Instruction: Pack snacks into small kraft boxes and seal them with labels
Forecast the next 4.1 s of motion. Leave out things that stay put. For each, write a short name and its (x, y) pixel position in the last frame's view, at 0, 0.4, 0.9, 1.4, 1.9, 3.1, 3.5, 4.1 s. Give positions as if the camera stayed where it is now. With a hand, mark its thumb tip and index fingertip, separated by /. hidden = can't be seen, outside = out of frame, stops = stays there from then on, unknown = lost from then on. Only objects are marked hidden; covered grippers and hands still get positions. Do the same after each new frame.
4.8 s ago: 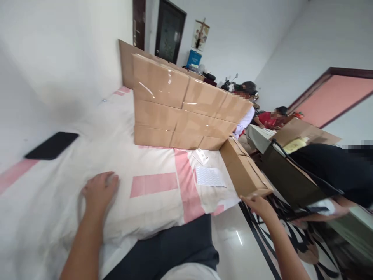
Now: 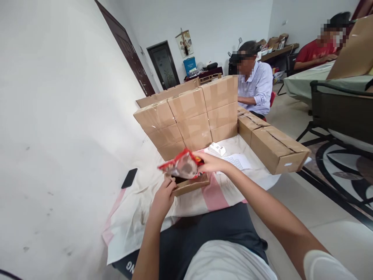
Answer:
red snack packet: (182, 166) (172, 167) (182, 180) (184, 181) (184, 178) hidden hidden hidden
left hand: (173, 188)/(177, 188) (173, 194)/(177, 194) (176, 194)/(179, 191) (177, 179)/(177, 180) (174, 177)/(178, 174) (189, 179)/(190, 170) (190, 182)/(190, 171) (189, 182)/(189, 171)
right hand: (199, 167)/(189, 156) (187, 161)/(182, 157) (194, 180)/(192, 179) (183, 178)/(186, 177) (191, 173)/(195, 172) (208, 155)/(207, 151) (217, 143)/(219, 145) (215, 147)/(219, 146)

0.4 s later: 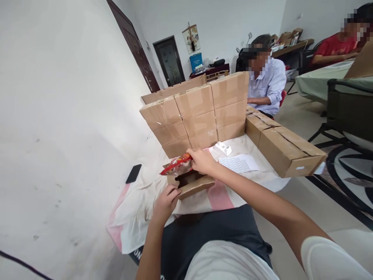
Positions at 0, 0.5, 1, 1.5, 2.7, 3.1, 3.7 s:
small kraft box with torn patch: (191, 183) (193, 177) (193, 179) (192, 175) stops
red snack packet: (178, 166) (187, 179) (189, 180) (189, 177) hidden hidden hidden
left hand: (178, 193)/(183, 193) (182, 193)/(185, 190) (182, 178)/(182, 179) (180, 175)/(183, 173) (194, 178)/(195, 169) (195, 182)/(196, 170) (195, 182)/(194, 170)
right hand: (194, 160)/(189, 156) (199, 179)/(197, 178) (188, 177)/(191, 176) (197, 173)/(201, 171) (215, 155)/(213, 151) (223, 143)/(226, 145) (221, 147)/(226, 146)

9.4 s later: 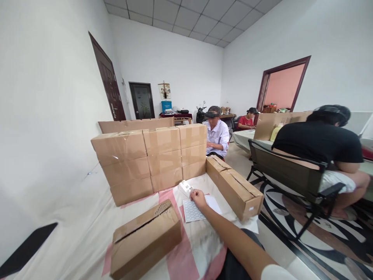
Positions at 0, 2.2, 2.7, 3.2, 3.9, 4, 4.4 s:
small kraft box with torn patch: (146, 240) (146, 240) (146, 240) (146, 240) (151, 231) stops
right hand: (191, 193)/(195, 197) (190, 268)/(188, 263) (184, 263)/(179, 244) (190, 245)/(187, 243) (177, 225)/(166, 215) (177, 230)/(165, 217) (179, 239)/(168, 219)

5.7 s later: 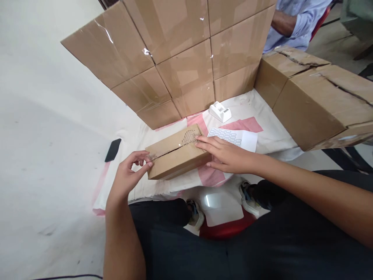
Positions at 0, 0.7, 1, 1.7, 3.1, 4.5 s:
white label sheet: (233, 138) (233, 138) (233, 138) (230, 150) (226, 159) (226, 137)
left hand: (152, 162)/(149, 155) (152, 157)/(143, 142) (151, 149)/(146, 144) (178, 174)/(178, 169) (219, 182)/(220, 179) (170, 156)/(163, 142)
right hand: (208, 164)/(193, 144) (208, 163)/(192, 144) (207, 164)/(192, 145) (237, 144)/(236, 127) (227, 180)/(225, 184) (228, 155)/(229, 158)

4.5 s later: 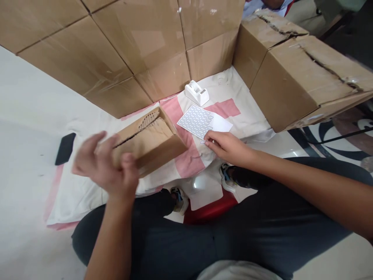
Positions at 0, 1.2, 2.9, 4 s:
small kraft box with torn patch: (149, 142) (148, 152) (350, 141) (274, 57)
white label sheet: (203, 123) (196, 119) (203, 127) (203, 127)
left hand: (129, 153)/(116, 135) (120, 154)/(119, 142) (151, 169)/(157, 160) (150, 165)/(157, 159)
right hand: (206, 144)/(207, 146) (183, 139)/(188, 127) outside (265, 81)/(304, 64)

